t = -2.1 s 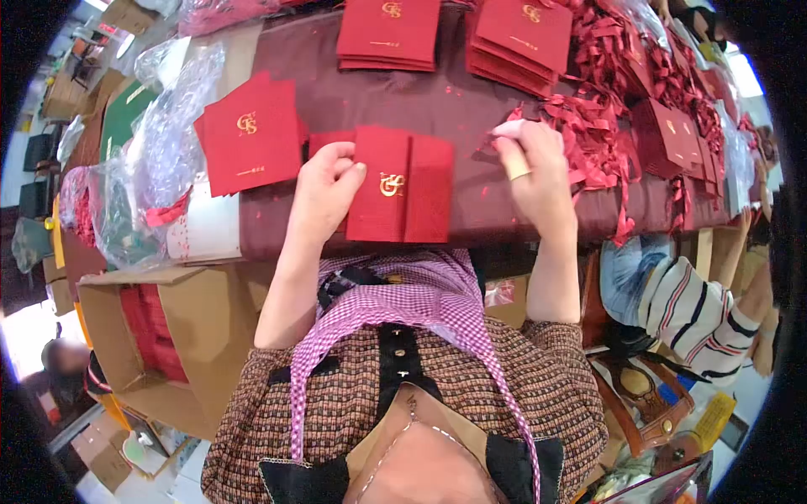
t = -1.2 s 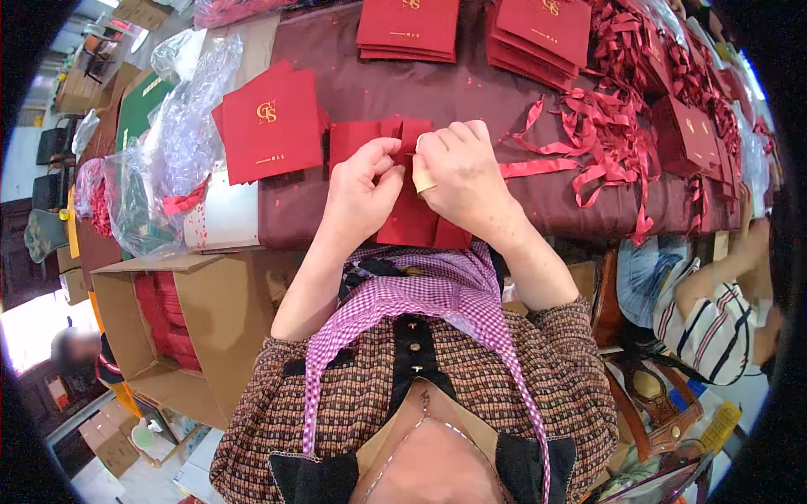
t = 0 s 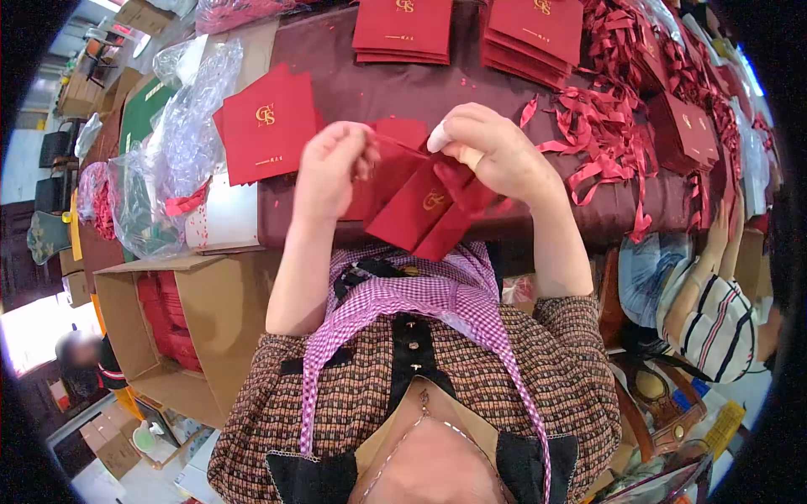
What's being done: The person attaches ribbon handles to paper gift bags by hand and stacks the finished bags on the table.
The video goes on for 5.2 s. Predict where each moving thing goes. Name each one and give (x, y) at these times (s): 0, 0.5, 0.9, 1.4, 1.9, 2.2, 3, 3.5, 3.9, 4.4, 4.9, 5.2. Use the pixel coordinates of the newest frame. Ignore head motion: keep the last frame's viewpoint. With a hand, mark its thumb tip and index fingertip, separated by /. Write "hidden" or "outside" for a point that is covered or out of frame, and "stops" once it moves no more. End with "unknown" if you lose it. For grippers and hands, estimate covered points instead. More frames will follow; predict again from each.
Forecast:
red paper gift bag with gold logo: (431, 204) (453, 188) (442, 169) (433, 153) (432, 154) (431, 151) (438, 147) (442, 148) (445, 144) (453, 197) (454, 225) (450, 231)
red satin ribbon: (410, 149) (455, 163) (454, 158) (448, 131) (461, 131) (454, 127) (432, 119) (435, 121) (436, 120) (440, 186) (401, 173) (448, 207)
left hand: (358, 130)/(371, 135) (403, 179)/(398, 169) (398, 155)/(391, 151) (383, 147)/(380, 147) (383, 151)/(385, 152) (383, 151)/(387, 150) (397, 166)/(401, 149) (399, 169)/(401, 153) (398, 168)/(404, 154) (408, 181)/(410, 176) (350, 131)/(359, 146) (411, 188)/(426, 177)
right hand: (444, 150)/(443, 145) (453, 123)/(445, 119) (469, 119)/(461, 100) (494, 175)/(496, 159) (544, 192)/(524, 164) (498, 172)/(500, 160) (422, 165)/(426, 156) (418, 171)/(424, 167) (424, 171)/(429, 167) (446, 164)/(428, 141) (464, 195)/(462, 188) (454, 189)/(450, 180)

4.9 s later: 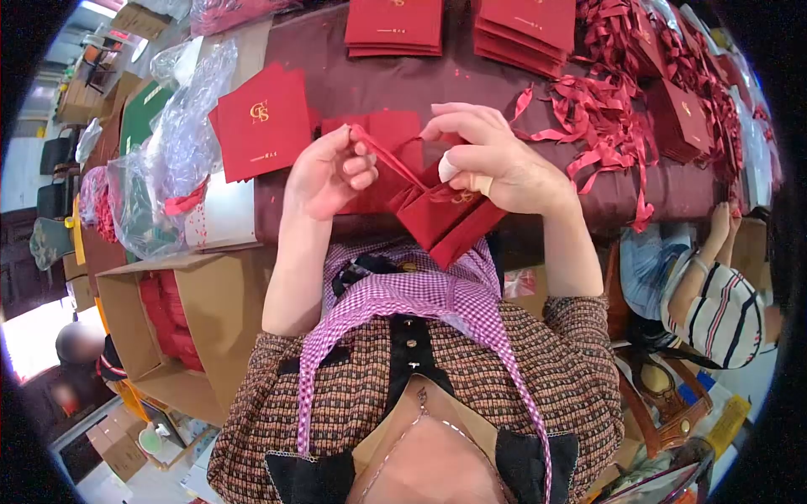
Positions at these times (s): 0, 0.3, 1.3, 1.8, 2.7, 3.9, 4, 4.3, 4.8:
red paper gift bag with gold logo: (448, 214) (444, 221) (418, 151) (408, 150) (414, 170) (427, 174) (427, 174) (434, 181) (429, 186)
red satin ribbon: (393, 164) (441, 196) hidden hidden hidden (367, 121) (369, 120) (377, 118) (401, 113)
red satin ribbon: hidden hidden hidden hidden (519, 135) (529, 142) (531, 143) (436, 151) (439, 151)
left hand: (341, 124)/(350, 138) (403, 178)/(418, 166) (365, 121)/(357, 132) (357, 127)/(346, 124) (385, 144)/(382, 125) (392, 141)/(396, 122) (392, 141)/(395, 126) (398, 140)/(401, 133) (325, 111)/(334, 111)
right hand: (458, 184)/(455, 176) (447, 178)/(442, 169) (499, 113)/(510, 100) (473, 111)/(475, 104) (408, 131)/(415, 130) (421, 136)/(425, 130) (415, 143)/(421, 132) (426, 118)/(407, 102) (441, 125)/(430, 121)

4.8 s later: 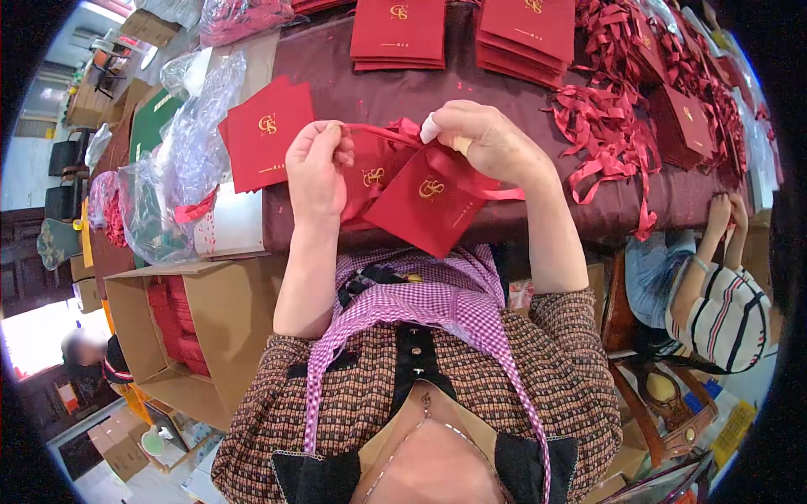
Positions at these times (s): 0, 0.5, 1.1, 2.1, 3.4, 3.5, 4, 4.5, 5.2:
red paper gift bag with gold logo: (431, 198) (447, 187) (430, 165) (430, 155) (437, 154) (442, 148) (448, 182) (458, 209) (447, 210)
red satin ribbon: (403, 127) (405, 120) (375, 120) (371, 121) (393, 115) (395, 112) (399, 118) (396, 125) (392, 133)
red satin ribbon: (441, 164) (467, 152) (462, 137) (438, 123) (437, 125) (441, 123) (442, 188) (398, 168) (451, 178)
left hand: (331, 125)/(340, 126) (408, 176)/(397, 168) (386, 155)/(380, 156) (385, 172)/(384, 152) (397, 182)/(405, 165) (396, 176)/(406, 161) (414, 184)/(418, 177) (345, 146)/(354, 146) (405, 178)/(404, 196)
right hand: (442, 139)/(431, 135) (441, 126)/(427, 115) (520, 167)/(524, 157) (482, 167)/(473, 152) (420, 178)/(434, 175) (422, 180)/(433, 179) (438, 170)/(419, 142) (465, 182)/(467, 174) (467, 140)/(460, 135)

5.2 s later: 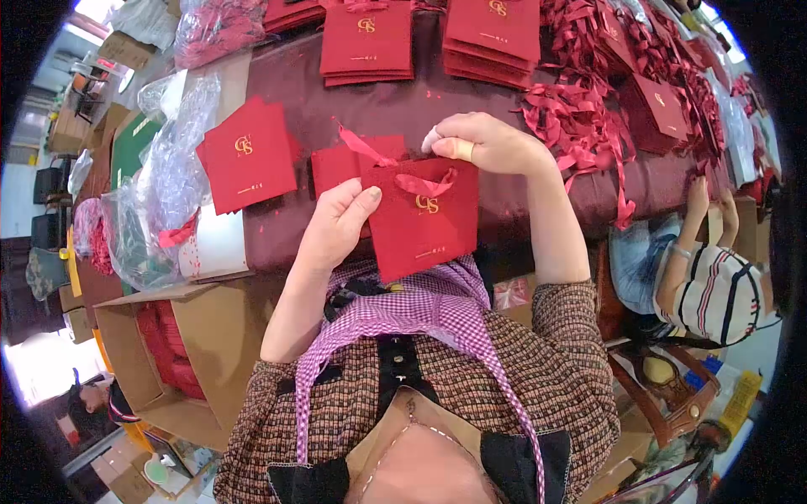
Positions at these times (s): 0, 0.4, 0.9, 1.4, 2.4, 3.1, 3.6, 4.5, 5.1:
red paper gift bag with gold logo: (422, 217) (422, 212) (377, 123) (365, 43) stops
red paper gift bag with gold logo: (347, 166) (347, 166) (347, 166) (347, 166) (393, 177) (382, 185) (364, 188) (373, 193) (382, 198)
red satin ribbon: (424, 185) (411, 165) (377, 66) (354, 7) (362, 2) (362, 2) hidden hidden hidden
red satin ribbon: hidden hidden hidden hidden (553, 167) (444, 173) (452, 149) (454, 140) (453, 140)
left hand: (378, 189)/(379, 207) (362, 186)/(373, 194) (306, 138)/(341, 145) (330, 205)/(322, 194) (336, 179)/(329, 175) (337, 181)/(332, 175) (342, 179)/(338, 167) (359, 179)/(356, 163) (370, 182)/(369, 162)
right hand: (437, 147)/(430, 142) (451, 120)/(448, 109) (456, 144)/(417, 111) (364, 81)/(364, 44) (551, 174)/(564, 164) (451, 120)/(457, 114) (442, 100)/(447, 100) (385, 169)/(383, 160) (383, 168)/(383, 162)

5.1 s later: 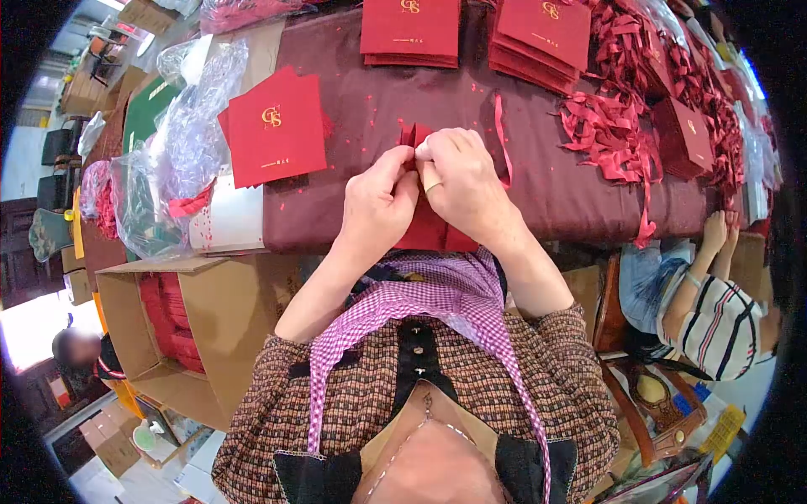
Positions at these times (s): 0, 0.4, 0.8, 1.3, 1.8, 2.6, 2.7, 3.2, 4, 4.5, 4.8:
red paper gift bag with gold logo: (435, 195) (440, 194) (444, 201) (438, 200) (454, 194) (436, 178) (437, 170) (438, 166) (447, 162) stops
red satin ribbon: (503, 141) (498, 118) (449, 171) (452, 171) (462, 168) (489, 136) (495, 141) (509, 144) (438, 137) stops
left hand: (409, 171)/(411, 150) (409, 165)/(416, 145) (413, 165)/(416, 157) (355, 134)/(367, 144) (414, 185)/(405, 173) (390, 164)/(380, 163) (392, 165)/(383, 164) (388, 162)/(393, 160) (400, 168)/(405, 160) stops
right hand: (426, 159)/(427, 153) (438, 161)/(446, 141) (436, 143)/(418, 123) (463, 144)/(451, 133) (462, 131)/(449, 121) (555, 147)/(552, 131) (580, 165)/(567, 143) (579, 163)/(574, 146) (434, 194)/(437, 184) (430, 185)/(437, 185) (427, 188)/(439, 194)

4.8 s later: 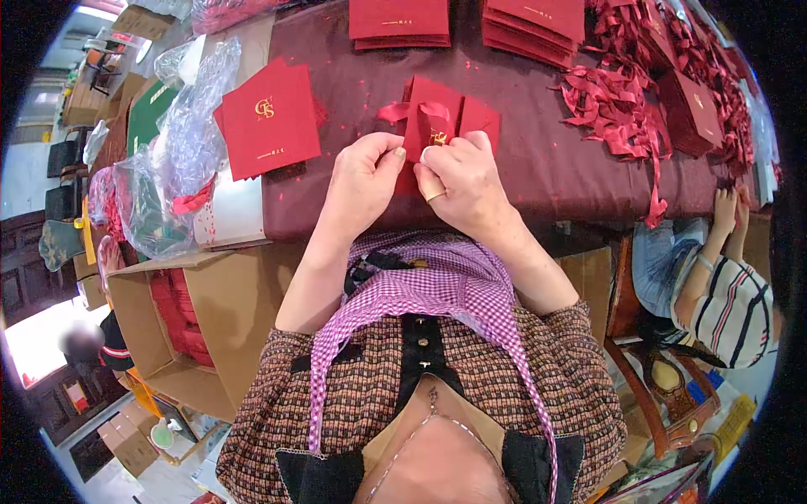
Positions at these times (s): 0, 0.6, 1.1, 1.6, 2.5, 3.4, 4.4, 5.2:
red paper gift bag with gold logo: (446, 141) (455, 138) (460, 192) (455, 206) (462, 223) (456, 218) (431, 173) (425, 178)
red satin ribbon: (431, 113) (441, 117) (458, 198) (420, 167) (425, 130) (439, 171) (374, 124) hidden
red satin ribbon: hidden hidden hidden hidden hidden hidden (574, 83) (527, 135)
left hand: (399, 153)/(399, 143) (408, 168)/(415, 155) (422, 186)/(428, 180) (384, 147)/(389, 148) (398, 128)/(406, 123) (368, 155)/(375, 151) (385, 147)/(384, 131) (394, 147)/(393, 131)
right hand: (421, 167)/(433, 173) (431, 174)/(441, 173) (462, 161)/(443, 146) (480, 178)/(475, 173) (476, 189)/(478, 182) (477, 175)/(482, 168) (543, 102)/(542, 94) (427, 163)/(432, 157)

